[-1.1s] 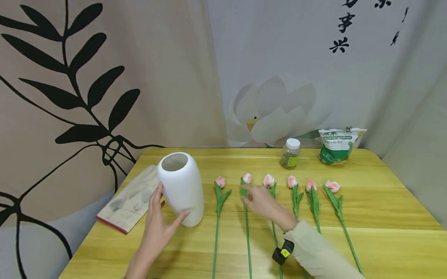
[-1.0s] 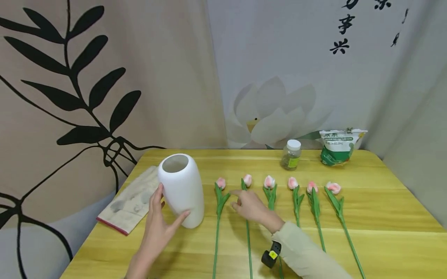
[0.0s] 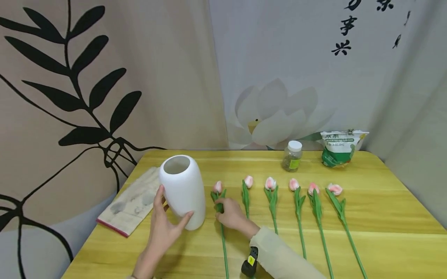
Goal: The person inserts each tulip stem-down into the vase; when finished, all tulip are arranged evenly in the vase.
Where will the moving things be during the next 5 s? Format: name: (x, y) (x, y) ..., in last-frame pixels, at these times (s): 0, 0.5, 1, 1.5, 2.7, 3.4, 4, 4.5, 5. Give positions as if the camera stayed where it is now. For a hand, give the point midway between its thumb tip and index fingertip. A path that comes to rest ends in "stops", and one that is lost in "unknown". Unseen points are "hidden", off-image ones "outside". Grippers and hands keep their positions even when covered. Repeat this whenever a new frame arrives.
pink tulip: (220, 207) (227, 187) (234, 132) (257, 56) (182, 149) (168, 157) stops
right hand: (212, 208) (219, 187) (226, 136) (243, 61) (179, 162) (192, 162) (236, 196) (240, 198) (240, 194)

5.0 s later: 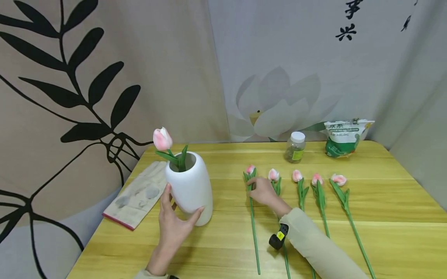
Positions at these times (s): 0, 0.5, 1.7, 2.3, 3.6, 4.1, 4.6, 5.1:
pink tulip: (250, 188) (240, 152) (239, 53) (189, 133) (175, 147) stops
pink tulip: (277, 189) (277, 189) (277, 189) (277, 189) (277, 189) (270, 193) (271, 188) (278, 163)
right hand: (243, 188) (234, 155) (228, 65) (185, 141) (264, 184) (267, 197) (267, 191) (274, 166)

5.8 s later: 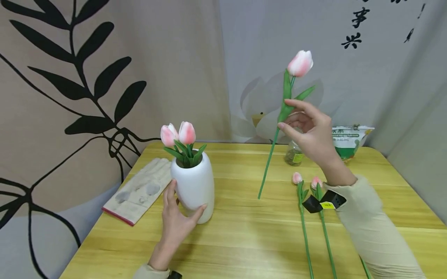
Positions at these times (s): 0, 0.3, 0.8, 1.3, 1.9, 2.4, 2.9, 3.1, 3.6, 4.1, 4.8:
pink tulip: (286, 110) (280, 83) (249, 74) (198, 139) (180, 154) stops
pink tulip: (301, 196) (301, 196) (301, 196) (301, 196) (301, 196) (301, 196) (301, 196) (298, 200) (302, 200) (302, 179) (288, 151)
right hand: (278, 115) (271, 90) (236, 84) (192, 147) (185, 172) (233, 176) (293, 200) (293, 202) (296, 199) (297, 180) (286, 154)

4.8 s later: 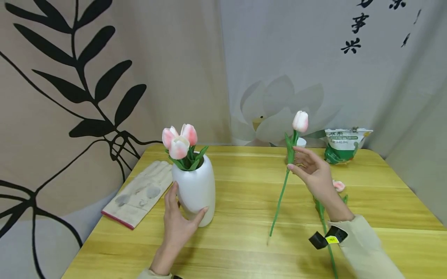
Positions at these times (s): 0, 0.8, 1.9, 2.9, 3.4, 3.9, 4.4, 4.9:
pink tulip: (291, 155) (272, 81) (198, 142) (202, 148) stops
pink tulip: (321, 208) (321, 208) (321, 208) (321, 208) (321, 208) (321, 202) (313, 188) (305, 166)
right hand: (287, 157) (267, 89) (196, 154) (237, 186) (313, 208) (315, 206) (307, 190) (300, 169)

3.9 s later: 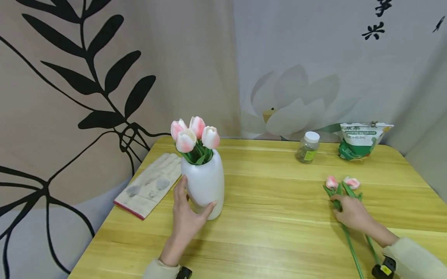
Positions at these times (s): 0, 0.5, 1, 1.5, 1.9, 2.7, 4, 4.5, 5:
pink tulip: (337, 204) (328, 188) (321, 164) (292, 138) (271, 83) (204, 127) (201, 144) stops
right hand: (327, 204) (319, 188) (312, 165) (283, 139) (259, 91) (198, 134) (242, 174) (342, 204) (345, 200)

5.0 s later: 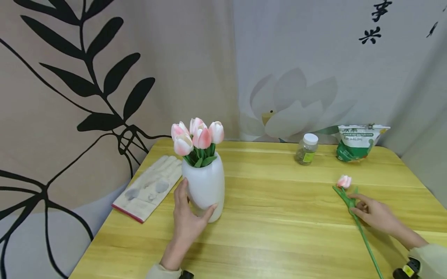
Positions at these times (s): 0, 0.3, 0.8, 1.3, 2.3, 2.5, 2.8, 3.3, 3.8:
pink tulip: (351, 204) (347, 204) (347, 204) (339, 181) (266, 72) (257, 68) (242, 88) (191, 150) (195, 157)
right hand: (343, 202) (338, 204) (338, 204) (330, 181) (253, 77) (245, 75) (232, 93) (195, 154) (199, 167)

